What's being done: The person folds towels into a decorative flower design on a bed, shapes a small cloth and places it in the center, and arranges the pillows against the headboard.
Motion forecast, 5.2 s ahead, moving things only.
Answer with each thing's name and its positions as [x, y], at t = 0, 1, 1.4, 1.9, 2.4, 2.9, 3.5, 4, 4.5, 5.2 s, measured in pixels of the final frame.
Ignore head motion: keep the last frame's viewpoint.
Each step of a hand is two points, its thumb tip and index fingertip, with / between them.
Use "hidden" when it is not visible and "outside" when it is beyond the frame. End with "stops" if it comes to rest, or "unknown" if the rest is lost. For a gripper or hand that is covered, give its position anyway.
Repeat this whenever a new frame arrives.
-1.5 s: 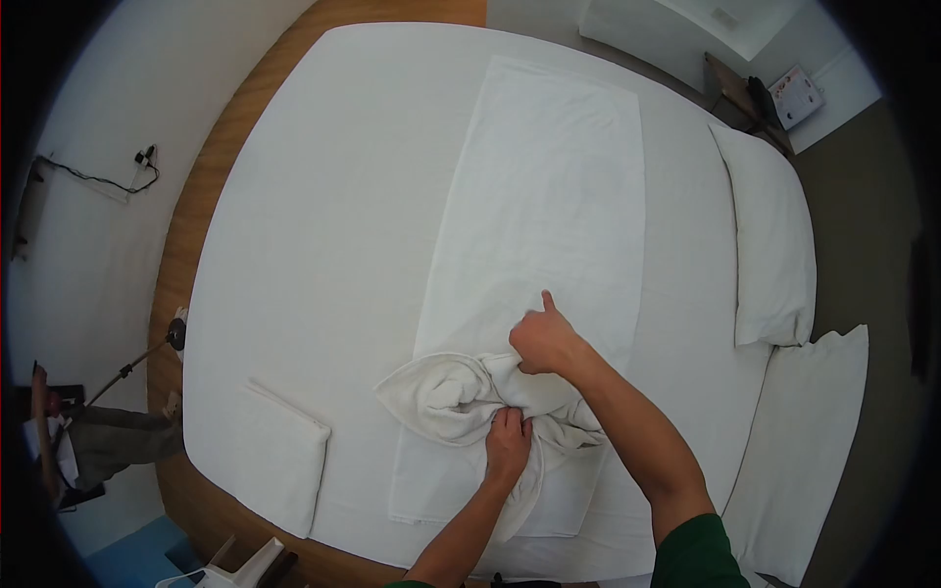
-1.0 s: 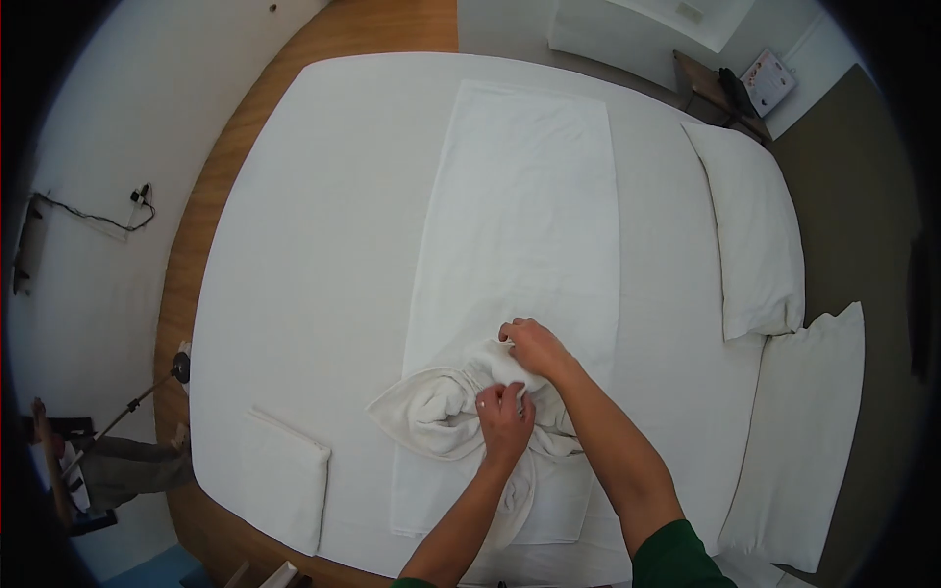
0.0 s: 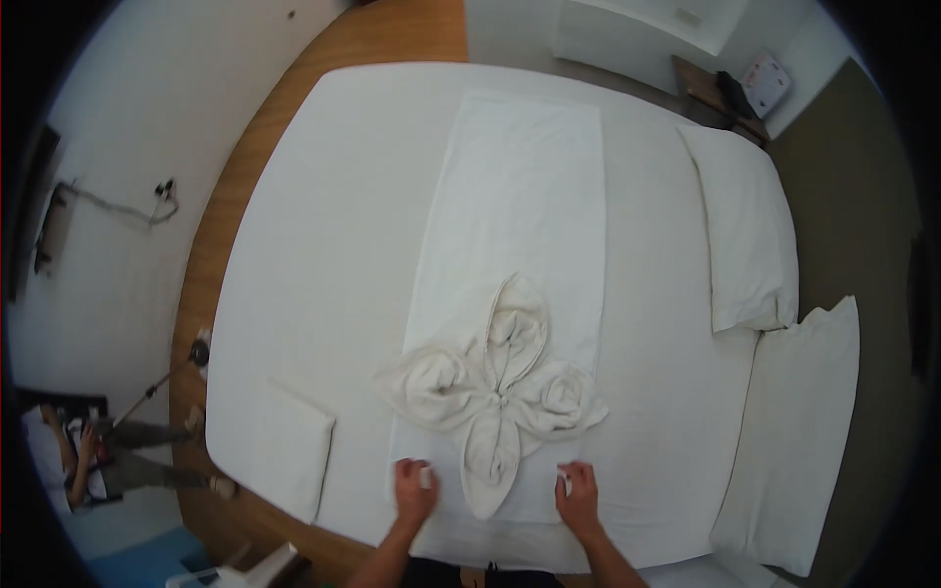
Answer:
white towel for the rosette: [288, 450] [266, 555] outside outside outside outside outside outside outside outside
left hand: [430, 472]/[425, 463] outside/[201, 587] outside unknown
right hand: [560, 480]/[561, 466] outside outside unknown

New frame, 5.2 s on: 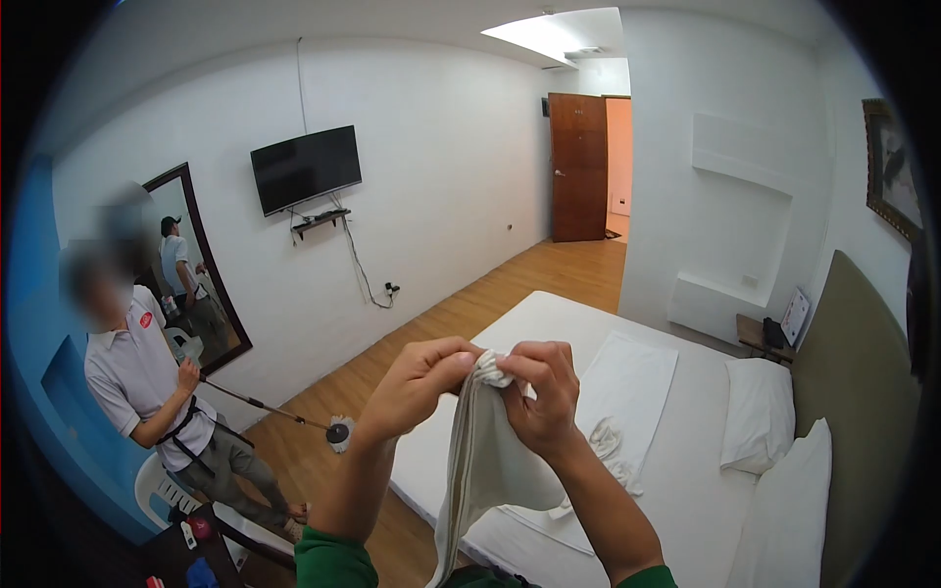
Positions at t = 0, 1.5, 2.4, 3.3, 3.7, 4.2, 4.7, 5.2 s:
white towel for the rosette: [493, 456] [392, 354] [410, 386] [458, 473] [454, 456] [464, 445] [461, 459] [464, 450]
left hand: [469, 352]/[492, 361] [298, 262]/[295, 267] [286, 390]/[286, 388] [487, 389]/[492, 376] [394, 399]/[378, 399] [365, 396]/[364, 398] [383, 450]/[397, 445] [400, 425]/[405, 415]
right hand: [508, 370]/[504, 360] [570, 321]/[571, 306] [506, 448]/[501, 441] [493, 573]/[495, 574] [496, 561]/[501, 563] [543, 538]/[554, 539] [480, 525]/[487, 513] [517, 514]/[520, 508]

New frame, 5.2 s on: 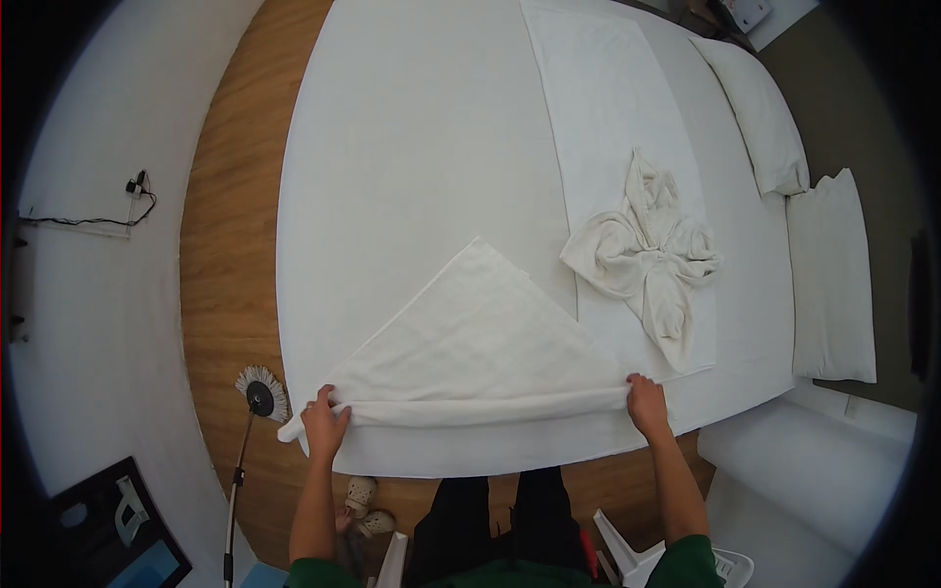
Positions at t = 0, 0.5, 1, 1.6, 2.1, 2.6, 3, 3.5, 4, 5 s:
white towel for the rosette: [478, 360] [474, 365] [477, 362] [486, 404] [479, 398] [491, 379] [486, 379] [483, 355] [446, 353] [460, 427]
left hand: [347, 413]/[332, 389] [375, 424]/[368, 411] [354, 422]/[364, 405] [321, 438]/[324, 419] [412, 467]/[429, 445] [389, 404]/[396, 390] [447, 424]/[461, 406] [426, 371]/[418, 349] [334, 378]/[330, 346] [249, 489]/[244, 466]
right hand: [630, 394]/[626, 383] [562, 413]/[556, 390] [614, 412]/[607, 398] [679, 436]/[679, 426] [550, 456]/[535, 432] [598, 405]/[602, 373] [523, 427]/[507, 406] [539, 377]/[534, 350] [515, 370]/[519, 340] [345, 458]/[351, 439]

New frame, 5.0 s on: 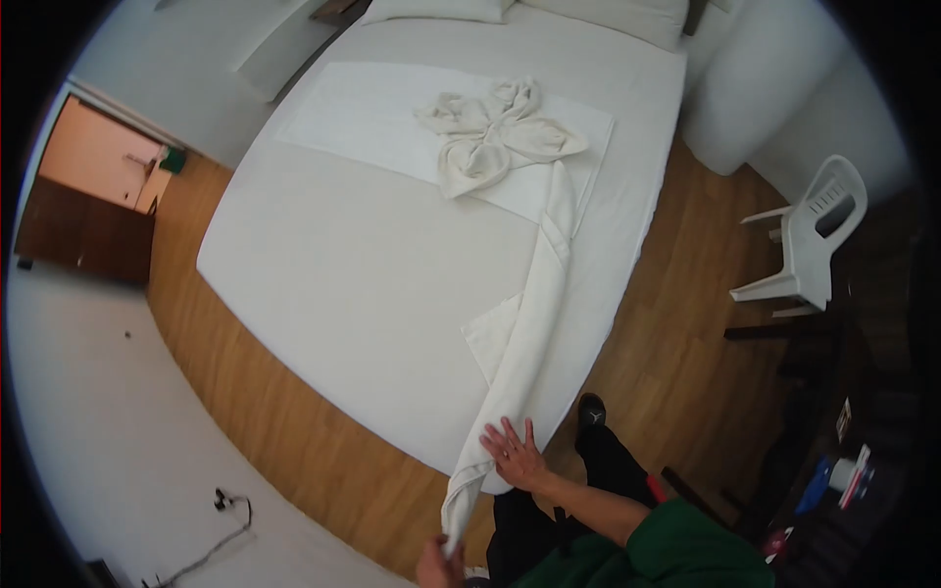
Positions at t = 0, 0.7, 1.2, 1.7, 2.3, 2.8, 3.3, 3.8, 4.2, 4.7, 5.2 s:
white towel for the rosette: [526, 338] [538, 320] [538, 310] [540, 305] [536, 310] [537, 310] [537, 297] [548, 268] [552, 255] [559, 257] [556, 291]
left hand: [460, 541]/[442, 531] [540, 368]/[539, 356] [534, 360]/[534, 347] [533, 371]/[531, 352] [523, 385]/[524, 376] [516, 349]/[509, 337] [523, 349]/[529, 336] [537, 289]/[533, 268] [542, 293]/[551, 277] [553, 267]/[559, 254] [540, 276]/[557, 254]
right hand: [503, 452]/[484, 430] [505, 455]/[524, 438] [521, 450]/[517, 432] [520, 385]/[536, 372] [520, 396]/[530, 360] [517, 408]/[530, 375] [526, 360]/[542, 336] [538, 336]/[554, 295] [553, 297]/[557, 287] [568, 209]/[582, 198] [556, 325]/[575, 289]

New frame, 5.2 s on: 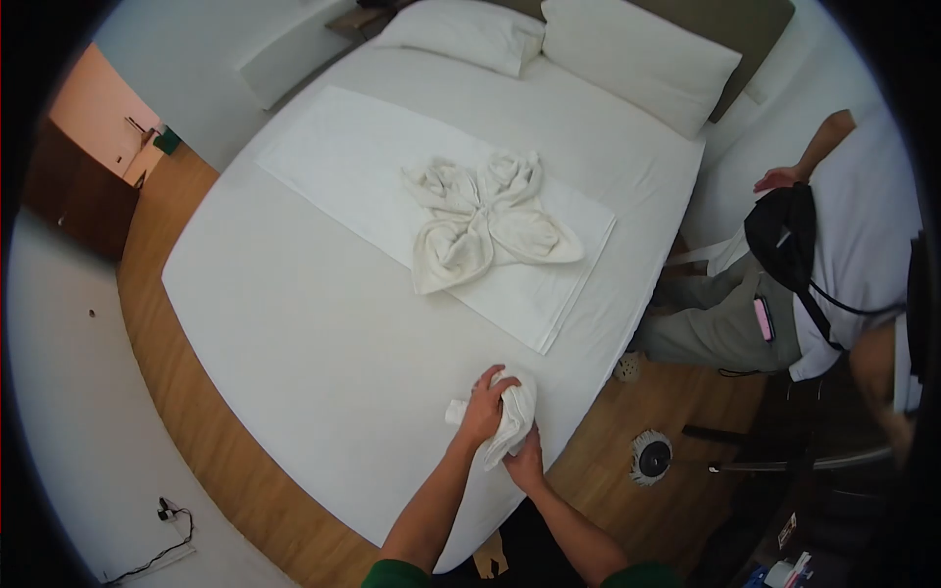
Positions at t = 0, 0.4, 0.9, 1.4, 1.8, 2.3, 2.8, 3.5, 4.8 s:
white towel for the rosette: [510, 413] [412, 585] outside outside outside outside outside outside outside
left hand: [497, 396]/[518, 379] [380, 558]/[388, 541] outside outside outside outside outside outside outside
right hand: [504, 442]/[529, 413] outside/[458, 579] outside outside outside outside outside outside outside

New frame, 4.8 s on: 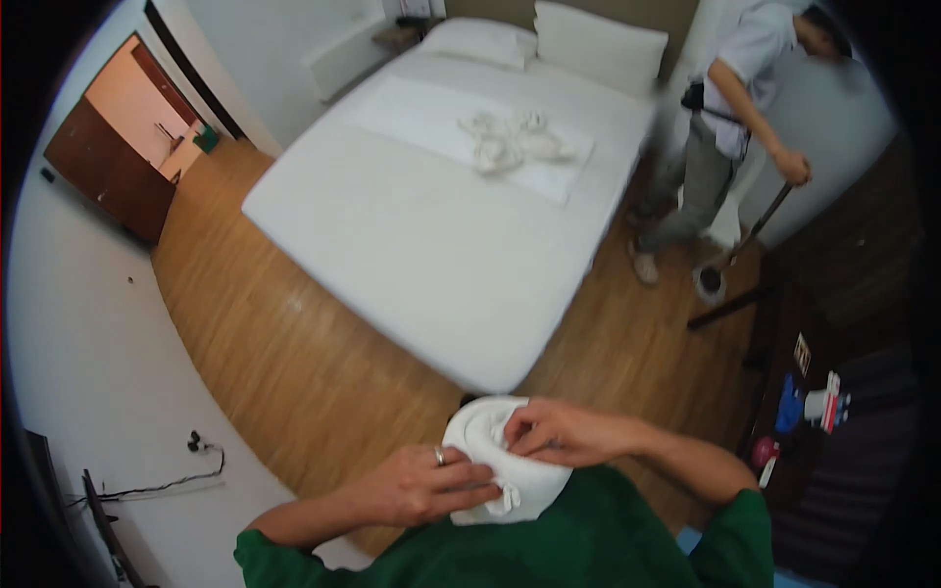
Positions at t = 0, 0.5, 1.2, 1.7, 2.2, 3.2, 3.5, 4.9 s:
white towel for the rosette: [503, 460] [455, 399] [654, 339] [660, 248] [614, 164] [570, 132] [529, 80] [488, 135]
left hand: [456, 497]/[495, 486] [438, 421]/[455, 410] [651, 356]/[631, 342] [664, 283]/[641, 260] [603, 215]/[590, 200] [558, 168]/[545, 181] [528, 114]/[501, 121] [494, 513]/[483, 521]
right hand: [532, 463]/[515, 459] [481, 398]/[468, 394] [638, 348]/[627, 349] [638, 272]/[630, 270] [590, 210]/[585, 215] [581, 167]/[568, 169] [545, 110]/[538, 95] [476, 338]/[465, 331]

